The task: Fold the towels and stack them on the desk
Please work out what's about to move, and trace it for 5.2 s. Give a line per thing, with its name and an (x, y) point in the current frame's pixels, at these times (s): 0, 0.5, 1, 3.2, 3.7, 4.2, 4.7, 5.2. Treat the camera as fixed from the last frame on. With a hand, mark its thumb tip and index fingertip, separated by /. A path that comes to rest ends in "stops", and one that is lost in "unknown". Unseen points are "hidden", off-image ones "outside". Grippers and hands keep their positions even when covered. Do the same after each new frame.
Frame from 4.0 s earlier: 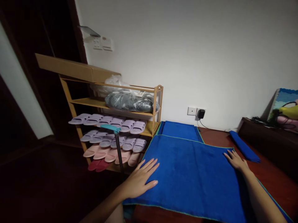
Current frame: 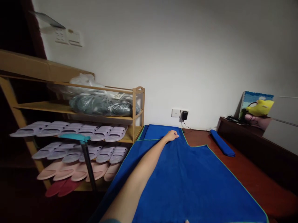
blue towel with green trim: (182, 180) (167, 185) (179, 161) hidden (164, 196) (167, 191) (168, 173) (167, 176)
left hand: (179, 135)/(178, 133) (165, 114)/(162, 116) (147, 105)/(147, 103) (99, 131)/(102, 115) (131, 145)/(133, 146) (139, 142)/(140, 144) (144, 136)/(144, 137) (158, 151)/(157, 143)

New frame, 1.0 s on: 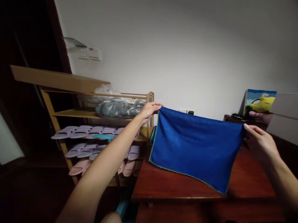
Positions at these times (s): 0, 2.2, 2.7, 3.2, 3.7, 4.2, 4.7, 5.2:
blue towel with green trim: (196, 146) (193, 167) (185, 173) (185, 174) (183, 162) stops
left hand: (164, 107)/(163, 106) (141, 127)/(141, 116) (151, 141)/(152, 142) (154, 139)/(155, 141) (157, 134)/(157, 136) (170, 147)/(169, 140) (168, 180)/(173, 164) (163, 176)/(167, 160)

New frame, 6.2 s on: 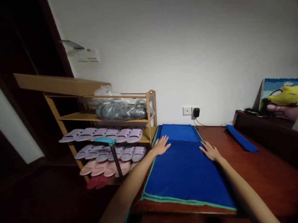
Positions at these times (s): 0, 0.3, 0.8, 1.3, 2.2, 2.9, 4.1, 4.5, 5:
blue towel with green trim: (187, 172) (187, 172) (187, 172) (187, 172) (189, 187) (186, 174) (184, 145) (182, 146) (180, 148)
left hand: (170, 143)/(169, 136) (170, 145)/(169, 139) (171, 147)/(169, 140) (170, 153)/(169, 145) (163, 153)/(159, 152) (145, 130)/(144, 131) (151, 114)/(151, 116) (157, 117)/(155, 120) (160, 124)/(159, 124)

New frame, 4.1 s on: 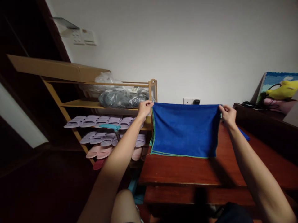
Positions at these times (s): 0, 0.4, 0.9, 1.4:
blue towel with green trim: (185, 130) (182, 132) (179, 132) (179, 135)
left hand: (153, 103)/(153, 104) (158, 106)/(156, 108) (161, 113)/(160, 113) unknown
right hand: (218, 104)/(220, 108) (208, 110)/(210, 113) (200, 118)/(200, 119) (194, 124)/(196, 122)

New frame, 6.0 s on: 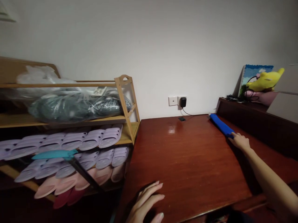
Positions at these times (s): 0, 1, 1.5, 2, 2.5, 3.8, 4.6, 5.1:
plain blue towel: (222, 126) (187, 201) (183, 191) (180, 165) (180, 178) (174, 177) (184, 175) (184, 183)
left hand: (155, 213)/(164, 199) (150, 217)/(158, 189) (153, 197)/(153, 185) (153, 168)/(155, 162) (146, 177)/(149, 179) (168, 172)/(168, 155) (175, 180)/(170, 162) (164, 192)/(162, 169)
right hand: (229, 137)/(231, 134) (230, 207)/(217, 188) (216, 191)/(207, 170) (210, 167)/(203, 157) (213, 188)/(207, 177) (190, 183)/(181, 171) (207, 179)/(197, 161) (229, 181)/(219, 164)

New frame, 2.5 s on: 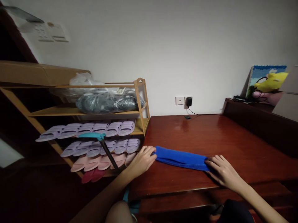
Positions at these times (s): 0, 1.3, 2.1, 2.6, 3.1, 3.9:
left hand: (155, 157)/(156, 159) (171, 156)/(172, 144) (177, 162)/(174, 149) (167, 168)/(166, 153) (150, 182)/(150, 164) (154, 172)/(156, 172)
right hand: (208, 171)/(204, 163) (188, 163)/(182, 155) (203, 163)/(196, 150) (224, 169)/(217, 156) (196, 145)/(195, 137) (159, 152)/(165, 162)

